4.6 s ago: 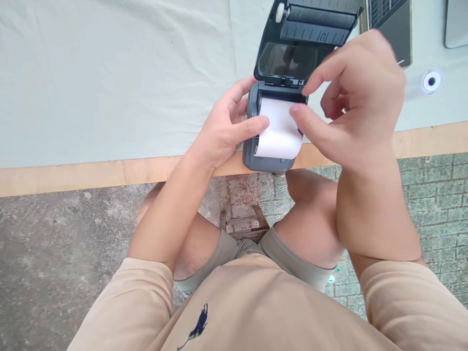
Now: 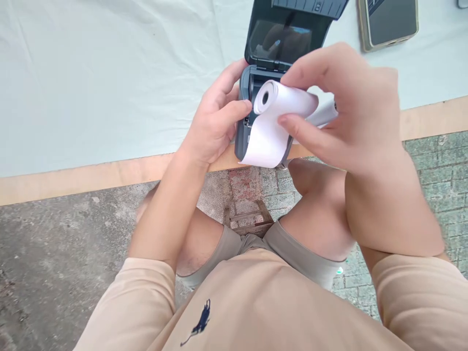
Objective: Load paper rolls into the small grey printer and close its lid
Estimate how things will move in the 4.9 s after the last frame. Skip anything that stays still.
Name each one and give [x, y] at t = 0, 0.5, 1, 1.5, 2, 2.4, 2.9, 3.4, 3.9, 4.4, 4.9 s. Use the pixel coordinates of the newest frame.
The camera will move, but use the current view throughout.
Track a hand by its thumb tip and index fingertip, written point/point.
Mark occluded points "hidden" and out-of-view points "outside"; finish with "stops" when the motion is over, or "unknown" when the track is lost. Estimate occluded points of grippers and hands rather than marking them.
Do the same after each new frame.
thick paper roll with narrow core: [284, 101] [257, 114] [261, 148] [257, 149] [267, 145] [267, 145] [264, 144] [262, 106] [268, 112] [313, 89] [373, 59]
left hand: [256, 100]/[268, 60] [262, 121]/[266, 61] [255, 92]/[259, 68] [257, 91]/[261, 68] [258, 114]/[262, 66] [241, 110]/[256, 65] [244, 109]/[260, 68] [249, 101]/[254, 62] [260, 105]/[264, 64] [257, 105]/[261, 66] [259, 105]/[267, 65]
right hand: [279, 128]/[280, 100] [275, 144]/[283, 141] [300, 94]/[302, 13] [271, 142]/[268, 81] [276, 127]/[272, 73] [279, 134]/[276, 83] [279, 137]/[275, 75] [296, 96]/[300, 96] [276, 113]/[279, 102] unknown

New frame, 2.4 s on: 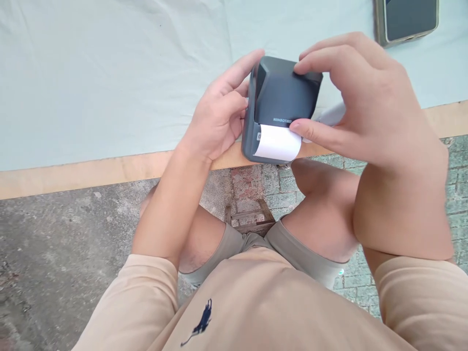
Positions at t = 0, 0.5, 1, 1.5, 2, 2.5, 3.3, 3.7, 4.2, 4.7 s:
thin paper roll with wide black core: [331, 116] [331, 116] [331, 116] [331, 116] [331, 116] [331, 116] [294, 84] [282, 105] stops
thick paper roll with narrow core: [279, 142] [276, 141] [276, 101] [280, 108] [330, 84] [397, 52] stops
left hand: [250, 106]/[267, 59] [253, 105]/[271, 62] [260, 96]/[266, 55] [271, 101]/[276, 58] [268, 100]/[273, 59] [269, 101]/[279, 59] [269, 99]/[277, 60] [269, 100]/[272, 60] [272, 119]/[277, 57] [270, 126]/[278, 55]
right hand: [289, 132]/[288, 78] [290, 135]/[288, 69] [312, 91]/[314, 92] [285, 110]/[289, 99] unknown

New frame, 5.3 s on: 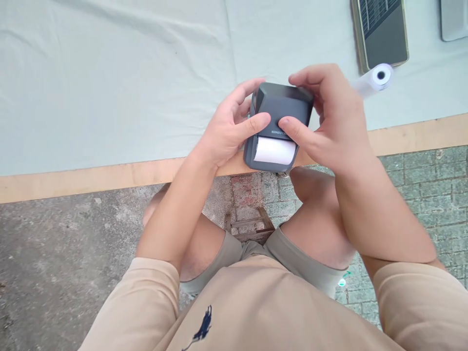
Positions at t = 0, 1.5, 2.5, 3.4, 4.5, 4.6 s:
thin paper roll with wide black core: [275, 151] [286, 115] [446, 91] hidden [411, 97] [411, 97]
thick paper roll with narrow core: [373, 80] [373, 80] [373, 80] [369, 124] [284, 118] [280, 119]
right hand: [282, 121]/[288, 89] [313, 84]/[313, 95] [406, 106]/[436, 89] [347, 145]/[401, 39] [282, 133]/[292, 130] [275, 149]/[287, 140]

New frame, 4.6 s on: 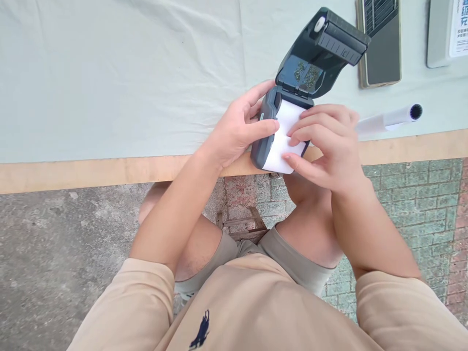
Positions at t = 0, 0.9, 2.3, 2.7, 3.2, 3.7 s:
thick paper roll with narrow core: [288, 125] [281, 155] [279, 156] [287, 122] [283, 124] [354, 84]
left hand: [281, 129]/[285, 87] [289, 125]/[278, 87] [263, 126]/[275, 87] [276, 116]/[277, 83] [267, 122]/[277, 85] [267, 118]/[278, 84]
right hand: [282, 153]/[294, 146] [308, 115]/[311, 86] [295, 147]/[309, 97] [347, 87]/[326, 91] [293, 125]/[289, 116] [338, 108]/[336, 99]

